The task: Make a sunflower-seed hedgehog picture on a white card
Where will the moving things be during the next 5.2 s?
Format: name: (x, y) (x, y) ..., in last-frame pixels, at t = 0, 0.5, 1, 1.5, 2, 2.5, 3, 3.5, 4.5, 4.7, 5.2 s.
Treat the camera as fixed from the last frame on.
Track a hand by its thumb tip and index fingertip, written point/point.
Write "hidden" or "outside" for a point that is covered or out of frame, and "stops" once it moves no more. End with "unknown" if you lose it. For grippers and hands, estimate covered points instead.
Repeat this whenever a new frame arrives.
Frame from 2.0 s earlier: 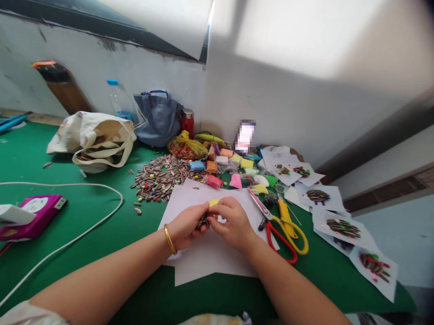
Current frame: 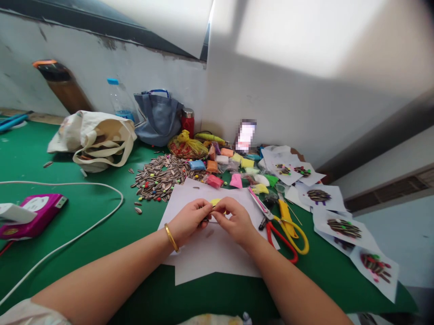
striped sunflower seed: (215, 206) (215, 206) (219, 199) (212, 204) stops
left hand: (216, 203)/(211, 212) (217, 208)/(214, 216) (203, 200)/(207, 200) (204, 206)/(210, 203) (204, 208)/(210, 205) (203, 207)/(210, 205) (204, 208)/(210, 207) (204, 209)/(210, 208) (205, 209)/(210, 208) (205, 210)/(210, 209) (206, 210)/(208, 212)
right hand: (215, 212)/(216, 214) (216, 209)/(213, 205) (223, 199)/(220, 199) (216, 201)/(213, 205) stops

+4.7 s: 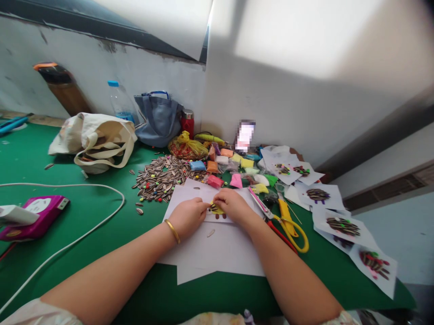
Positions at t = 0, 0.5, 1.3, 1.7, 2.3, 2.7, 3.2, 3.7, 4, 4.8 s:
handful of sunflower seeds: hidden hidden hidden (193, 202) (199, 213) (200, 217) hidden hidden hidden hidden
left hand: (206, 210)/(211, 208) (206, 210)/(209, 212) (203, 206)/(209, 202) (198, 187)/(205, 193) (206, 197)/(210, 204) (215, 205)/(209, 209) (211, 203)/(207, 208) (202, 213)/(210, 210) (203, 214)/(212, 212) (204, 216)/(212, 214)
right hand: (216, 202)/(214, 207) (215, 202)/(214, 208) (226, 193)/(219, 191) (230, 195)/(222, 191) (212, 210)/(207, 211) (219, 202)/(218, 208) (219, 206)/(219, 209) (220, 209)/(220, 214) stops

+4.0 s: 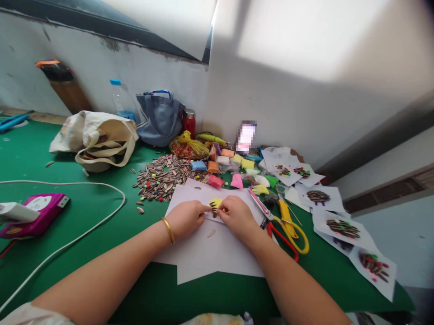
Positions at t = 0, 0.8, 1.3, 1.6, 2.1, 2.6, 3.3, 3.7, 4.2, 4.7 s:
left hand: (203, 214)/(213, 212) (205, 216)/(213, 214) (206, 217)/(212, 216) (205, 217)/(211, 216) (206, 217)/(211, 217) (206, 217)/(211, 216) (205, 217)/(211, 216) (204, 213)/(211, 211) (202, 204)/(209, 201) (204, 193)/(213, 202)
right hand: (219, 210)/(220, 214) (219, 210)/(220, 213) (219, 210)/(219, 213) (219, 209)/(220, 213) (218, 210)/(219, 213) (219, 210)/(220, 213) (219, 209)/(219, 213) (218, 210)/(218, 211) (223, 206)/(222, 210) (218, 207)/(212, 206)

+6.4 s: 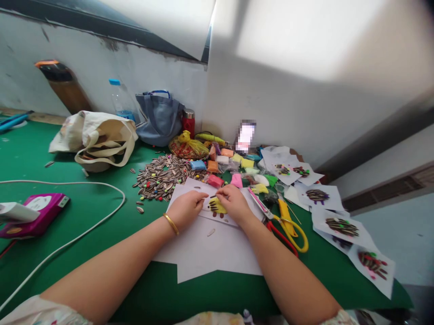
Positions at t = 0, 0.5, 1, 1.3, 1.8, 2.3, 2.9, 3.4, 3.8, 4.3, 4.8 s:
left hand: (203, 200)/(209, 196) (203, 204)/(211, 201) (203, 205)/(211, 202) (204, 205)/(211, 203) (204, 205)/(210, 203) (204, 205)/(210, 204) (203, 204)/(211, 200) (203, 199)/(209, 196) (205, 190)/(209, 192) (204, 192)/(214, 203) (214, 199)/(215, 212)
right hand: (218, 195)/(215, 197) (216, 197)/(214, 199) (217, 198)/(214, 201) (216, 198)/(213, 202) (216, 198)/(213, 202) (216, 198)/(213, 202) (219, 196)/(215, 198) (229, 218)/(228, 220) (221, 234)/(220, 238) (215, 213)/(209, 208) (220, 208)/(214, 206)

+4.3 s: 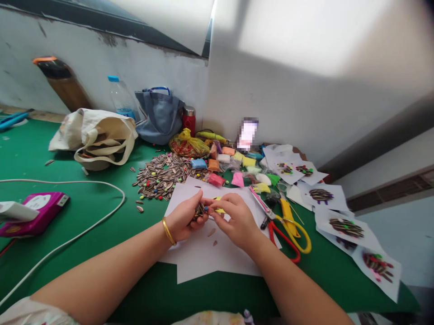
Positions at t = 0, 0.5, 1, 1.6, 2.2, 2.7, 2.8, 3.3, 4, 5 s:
striped sunflower seed: hidden (215, 201) (224, 195) (217, 197) stops
left hand: (205, 192)/(214, 203) (214, 199)/(216, 212) (207, 190)/(207, 194) (207, 199)/(213, 194) (208, 201)/(214, 199) stops
right hand: (215, 213)/(210, 208) (220, 208)/(215, 206) (228, 197)/(222, 195) (222, 195)/(220, 197) stops

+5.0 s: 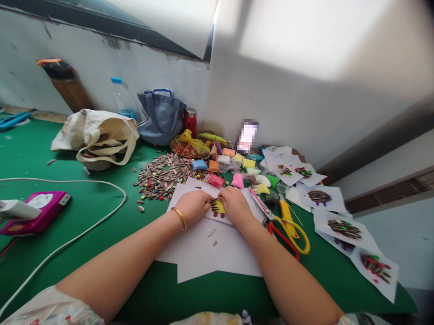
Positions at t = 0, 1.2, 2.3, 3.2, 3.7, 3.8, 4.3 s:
handful of sunflower seeds: hidden (201, 205) (203, 215) hidden hidden hidden hidden
striped sunflower seed: hidden (211, 204) (217, 200) (220, 201) (219, 202) stops
left hand: (208, 203)/(215, 202) (204, 185)/(215, 199) (216, 201)/(215, 211) (206, 196)/(210, 199) stops

